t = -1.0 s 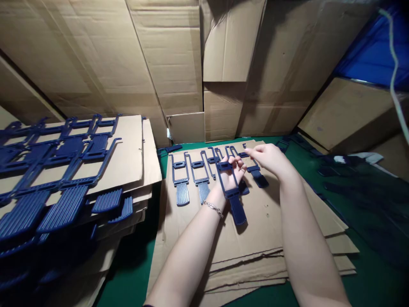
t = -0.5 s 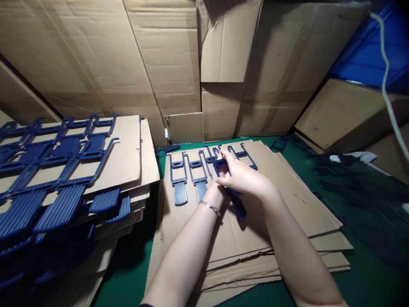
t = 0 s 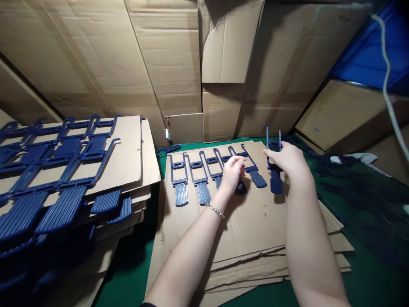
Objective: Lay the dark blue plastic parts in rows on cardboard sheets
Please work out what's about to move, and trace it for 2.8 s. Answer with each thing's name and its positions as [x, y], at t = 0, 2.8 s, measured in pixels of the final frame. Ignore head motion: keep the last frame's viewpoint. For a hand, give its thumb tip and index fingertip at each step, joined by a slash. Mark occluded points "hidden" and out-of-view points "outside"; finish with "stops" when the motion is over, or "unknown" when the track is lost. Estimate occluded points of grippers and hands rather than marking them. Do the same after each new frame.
dark blue plastic part: [275, 165] [266, 165]
left hand: [242, 160]/[247, 162] outside
right hand: [265, 150]/[273, 150] [331, 203]/[337, 209]

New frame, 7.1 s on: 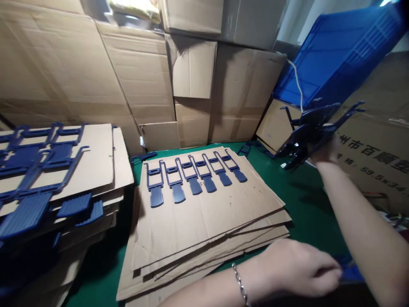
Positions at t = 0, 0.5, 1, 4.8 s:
bunch of dark blue plastic parts: [312, 132] [192, 168] [189, 172] [145, 158]
right hand: [302, 130]/[297, 128] [198, 159]/[196, 160] [193, 168]/[191, 152] [158, 193]/[155, 180]

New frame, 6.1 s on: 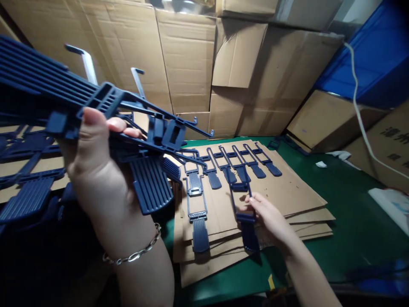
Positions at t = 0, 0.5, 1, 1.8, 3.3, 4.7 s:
bunch of dark blue plastic parts: [105, 119] [94, 122] [85, 124] [202, 152] [157, 136] [228, 198]
dark blue plastic part: [245, 213] [236, 220] [224, 208] [223, 215] stops
dark blue plastic part: hidden hidden hidden hidden [251, 236] [245, 209]
right hand: [248, 195]/[247, 203] [222, 199]/[223, 203] [213, 198]/[216, 202] [239, 165]/[241, 145] [252, 256]/[255, 234] [267, 194]/[257, 179]

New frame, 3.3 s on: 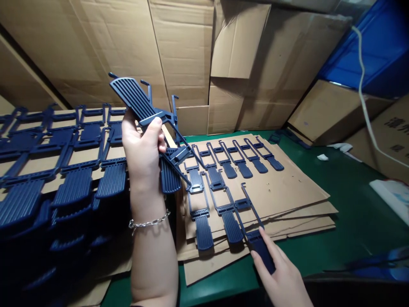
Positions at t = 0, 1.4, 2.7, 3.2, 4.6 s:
bunch of dark blue plastic parts: [153, 132] [232, 195] [199, 147] [230, 163] [228, 161]
dark blue plastic part: [254, 232] [248, 205] stops
dark blue plastic part: hidden [266, 175] [272, 205] [266, 200] [265, 199]
left hand: [163, 121]/[150, 110] [262, 182]/[270, 161] [206, 132]/[197, 112] [244, 145]/[243, 129] [240, 145]/[237, 130]
right hand: [255, 251]/[258, 229] [272, 191]/[261, 175] [274, 209]/[279, 195] [265, 196]/[267, 188] [283, 189]/[283, 186]

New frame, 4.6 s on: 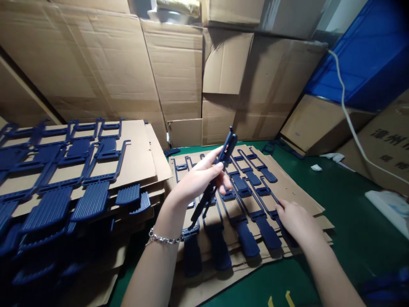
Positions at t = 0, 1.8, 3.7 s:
bunch of dark blue plastic parts: [216, 177] [189, 163] hidden
dark blue plastic part: hidden [301, 208] [288, 204]
left hand: [227, 163]/[226, 145] [197, 156]/[200, 142] [111, 270]/[124, 258]
right hand: [278, 204]/[278, 200] [301, 211]/[306, 215] [315, 181]/[310, 182]

